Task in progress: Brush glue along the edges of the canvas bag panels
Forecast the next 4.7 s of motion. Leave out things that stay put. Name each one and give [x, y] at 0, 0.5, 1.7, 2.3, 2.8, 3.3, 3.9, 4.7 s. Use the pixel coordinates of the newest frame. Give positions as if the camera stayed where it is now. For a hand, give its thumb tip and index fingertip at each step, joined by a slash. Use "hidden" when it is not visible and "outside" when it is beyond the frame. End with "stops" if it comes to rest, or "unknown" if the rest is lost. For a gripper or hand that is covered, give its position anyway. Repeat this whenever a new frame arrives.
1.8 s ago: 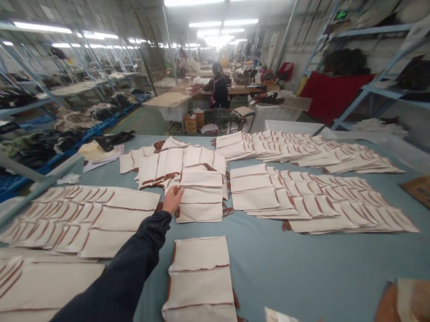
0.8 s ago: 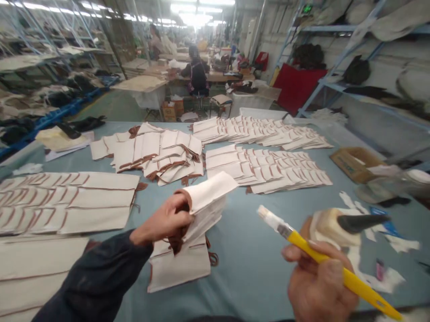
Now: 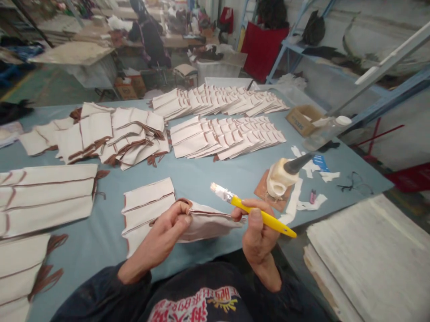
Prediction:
yellow-handled glue brush: [252, 210] [256, 238] [249, 237] [233, 227] [231, 222] [222, 218] [230, 224] [231, 181]
cream canvas bag panel with brown trim: [205, 222] [209, 231] [200, 218] [201, 217] [195, 220] [193, 229] [198, 235] [195, 217]
left hand: [193, 217]/[189, 223] [191, 228]/[199, 219] [185, 240]/[195, 241] [185, 233]/[194, 236] [188, 222]/[190, 214] [193, 228]/[199, 215] [192, 232]/[200, 216] [175, 226]/[178, 241]
right hand: [254, 212]/[242, 206] [266, 234]/[245, 241] [249, 226]/[236, 238] [240, 211]/[230, 225] [233, 210]/[225, 223] [218, 215]/[210, 216] [227, 223]/[217, 225] [224, 179]/[218, 178]

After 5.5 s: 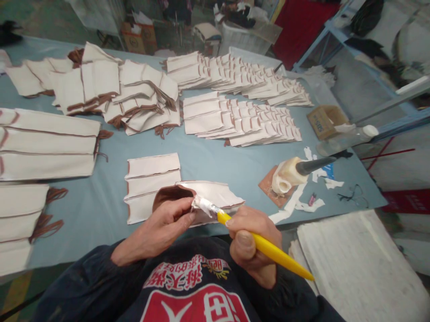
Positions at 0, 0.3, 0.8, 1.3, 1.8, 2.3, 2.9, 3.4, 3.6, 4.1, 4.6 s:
yellow-handled glue brush: [250, 212] [244, 240] [256, 227] [254, 235] [226, 201] [248, 181] [260, 295] [233, 298] [249, 259] [241, 249] [233, 241]
cream canvas bag panel with brown trim: [200, 203] [202, 200] [209, 222] [202, 223] [196, 226] [202, 214] [190, 229] [187, 220] [192, 240] [187, 250] [183, 247]
left hand: [201, 213]/[206, 219] [204, 214]/[208, 221] [202, 223]/[194, 224] [197, 223]/[197, 222] [197, 220]/[203, 216] [189, 235]/[181, 249] [187, 235]/[192, 250] [185, 232]/[185, 250] [186, 238]/[189, 250] [182, 245]/[186, 240] [179, 239]/[179, 234]

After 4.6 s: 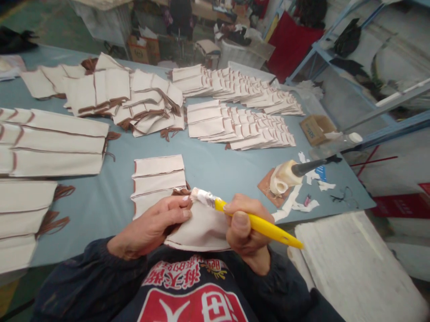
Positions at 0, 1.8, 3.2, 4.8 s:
yellow-handled glue brush: [245, 217] [249, 230] [248, 239] [245, 215]
cream canvas bag panel with brown trim: [202, 224] [196, 212] [208, 207] [206, 213]
left hand: [199, 216]/[196, 216] [192, 222]/[198, 230] [201, 203]/[198, 211] [200, 207]/[206, 203]
right hand: [235, 209]/[223, 209] [233, 227]/[220, 229] [232, 241]/[219, 230] [235, 209]/[222, 211]

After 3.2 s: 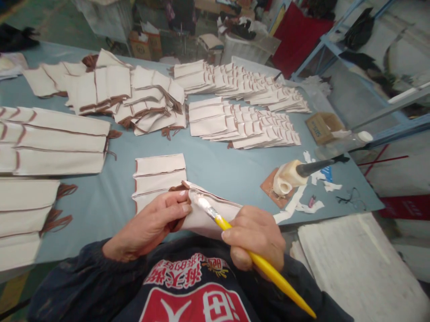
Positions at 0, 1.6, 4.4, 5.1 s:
yellow-handled glue brush: [250, 250] [247, 222] [360, 218] [317, 227]
cream canvas bag panel with brown trim: [208, 212] [206, 218] [257, 211] [226, 215]
left hand: [200, 208]/[198, 216] [200, 211]/[206, 207] [228, 243]/[225, 224] [237, 219]/[231, 215]
right hand: [233, 253]/[219, 238] [237, 216]/[223, 217] [343, 221]/[320, 203] [324, 232]/[289, 229]

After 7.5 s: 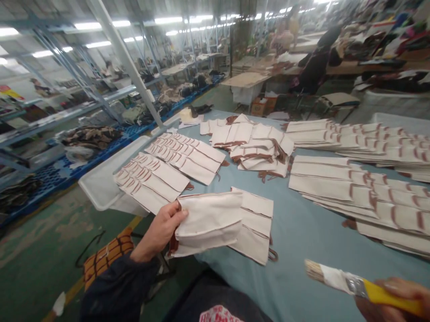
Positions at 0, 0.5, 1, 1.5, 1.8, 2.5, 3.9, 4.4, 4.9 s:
yellow-handled glue brush: hidden hidden [285, 236] [280, 233] [281, 231] [308, 225] [354, 271] [350, 281] [392, 293]
cream canvas bag panel with brown trim: [207, 223] [166, 210] [166, 193] stops
cream canvas bag panel with brown trim: [254, 224] [254, 224] [254, 224] [254, 224] [246, 214] [258, 203] [260, 223] [298, 241] [302, 246]
left hand: [192, 212]/[195, 210] [154, 196]/[150, 198] [172, 166]/[164, 170] [227, 191]/[225, 191] [233, 193]/[230, 191] [245, 198]/[245, 201] [255, 229]/[253, 238] [277, 240]/[270, 250] unknown

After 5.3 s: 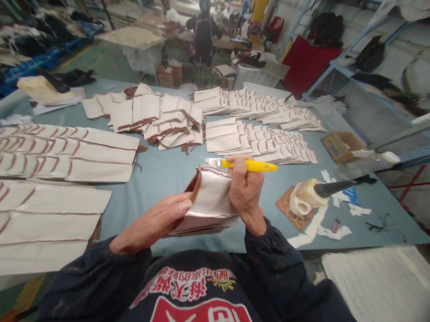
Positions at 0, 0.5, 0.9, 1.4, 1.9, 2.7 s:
yellow-handled glue brush: [241, 165] [258, 175] [237, 227] [244, 197] [221, 194] [232, 223]
cream canvas bag panel with brown trim: [208, 201] [195, 200] [188, 201] [191, 207] [184, 215] [179, 219]
left hand: [192, 208]/[200, 212] [188, 219]/[195, 230] [190, 216]/[193, 226] [191, 211]/[195, 209] [187, 218]/[194, 210] [183, 213]/[189, 206]
right hand: [237, 158]/[224, 162] [252, 168]/[237, 169] [227, 213]/[215, 218] [239, 187]/[224, 198] [220, 186]/[209, 195] [221, 218]/[210, 217]

